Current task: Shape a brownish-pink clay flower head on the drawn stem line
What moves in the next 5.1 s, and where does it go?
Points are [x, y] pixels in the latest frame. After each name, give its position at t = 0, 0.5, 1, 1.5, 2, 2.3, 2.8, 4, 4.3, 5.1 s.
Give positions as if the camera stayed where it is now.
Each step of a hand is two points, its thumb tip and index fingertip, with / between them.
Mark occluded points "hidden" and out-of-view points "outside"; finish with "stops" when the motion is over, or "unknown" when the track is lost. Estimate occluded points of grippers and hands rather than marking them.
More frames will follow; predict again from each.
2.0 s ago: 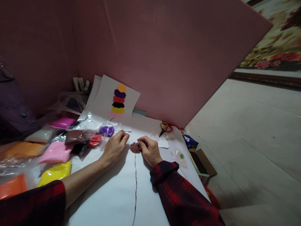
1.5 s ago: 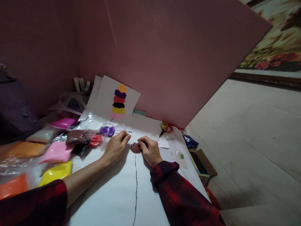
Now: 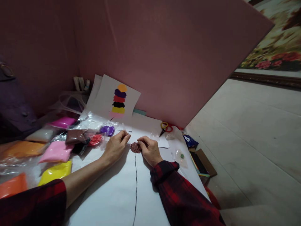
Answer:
right hand: [140, 141]/[137, 142] [139, 142]/[136, 143] [139, 142]/[136, 144] [139, 142]/[136, 144] [138, 142]/[135, 145] [138, 142]/[135, 145] [138, 142]/[135, 145] [138, 143]/[135, 146] [138, 142]/[135, 145] [141, 140]/[140, 137]

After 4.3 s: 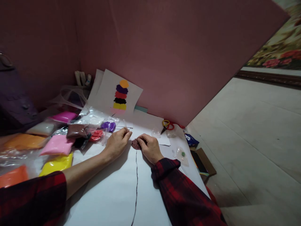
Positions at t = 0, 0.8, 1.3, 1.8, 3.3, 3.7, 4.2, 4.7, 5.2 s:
clear plastic sculpting tool: [128, 136] [128, 132] [142, 137] [149, 137] [148, 137] [148, 137] [150, 138] [149, 138] [151, 139]
left hand: [131, 132]/[130, 137] [132, 129]/[132, 134] [138, 137]/[139, 134] [132, 131]/[133, 134] stops
right hand: [139, 139]/[136, 142] [142, 136]/[141, 133] [144, 136]/[142, 139] [145, 139]/[146, 141] [145, 141]/[145, 144] [145, 141]/[145, 142] [146, 138]/[147, 140] [145, 139]/[145, 142] [148, 136]/[149, 138]

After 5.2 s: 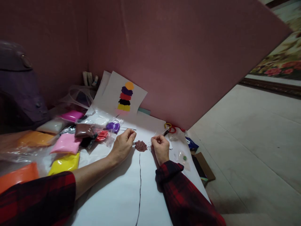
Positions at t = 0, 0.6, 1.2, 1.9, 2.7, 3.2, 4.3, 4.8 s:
clear plastic sculpting tool: [155, 141] [154, 141] [155, 142] [167, 148] [164, 150] [159, 141] [157, 137] [157, 137]
left hand: [135, 133]/[136, 137] [132, 130]/[133, 134] [135, 130]/[135, 136] [136, 131]/[135, 137] [137, 133]/[134, 143] [137, 133]/[135, 139] [140, 133]/[134, 145] [140, 133]/[134, 145]
right hand: [152, 138]/[153, 140] [151, 136]/[152, 138] [152, 135]/[154, 136] [157, 148]/[158, 149] [157, 147]/[158, 149] [153, 139]/[152, 140] [151, 141]/[149, 143] [152, 140]/[150, 142]

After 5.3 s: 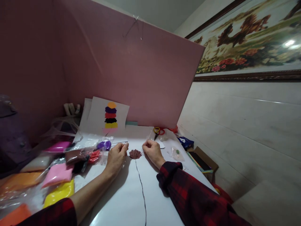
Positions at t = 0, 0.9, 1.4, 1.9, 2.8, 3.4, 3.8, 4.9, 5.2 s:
clear plastic sculpting tool: [148, 141] [148, 142] [147, 141] [147, 143] [147, 141] [136, 147] [130, 146] [121, 144] [121, 144]
left hand: [129, 143]/[127, 152] [125, 145]/[126, 146] [129, 142]/[127, 151] [123, 148]/[127, 146] [127, 146]/[127, 146] [137, 150]/[136, 150] [134, 145]/[132, 149] [129, 145]/[128, 147] [129, 145]/[128, 147]
right hand: [144, 146]/[143, 149] [145, 144]/[144, 147] [142, 143]/[143, 146] [143, 142]/[143, 142] [145, 141]/[142, 142] [141, 151]/[137, 140] [139, 148]/[138, 152] [141, 145]/[141, 148] [141, 145]/[141, 149]

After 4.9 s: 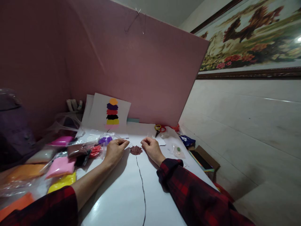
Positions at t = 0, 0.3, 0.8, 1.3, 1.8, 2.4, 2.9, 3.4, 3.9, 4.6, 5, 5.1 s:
clear plastic sculpting tool: [122, 139] [122, 140] [122, 140] [122, 139] [123, 140] [123, 140] [122, 138] [123, 138] [124, 139] [129, 144] [128, 151] [127, 153]
left hand: [130, 140]/[129, 143] [130, 140]/[129, 143] [130, 141]/[130, 143] [130, 140]/[129, 143] [131, 141]/[130, 143] [131, 141]/[130, 142] [131, 139]/[130, 141] [131, 139]/[131, 140] [132, 139]/[132, 141] [133, 141]/[133, 146] [131, 150]/[125, 152] [128, 151]/[124, 154]
right hand: [142, 142]/[142, 145] [142, 142]/[142, 145] [142, 142]/[142, 145] [142, 142]/[141, 145] [142, 142]/[141, 145] [142, 142]/[141, 145] [142, 142]/[141, 145] [142, 141]/[142, 145] [141, 141]/[139, 142] [139, 146]/[136, 148] stops

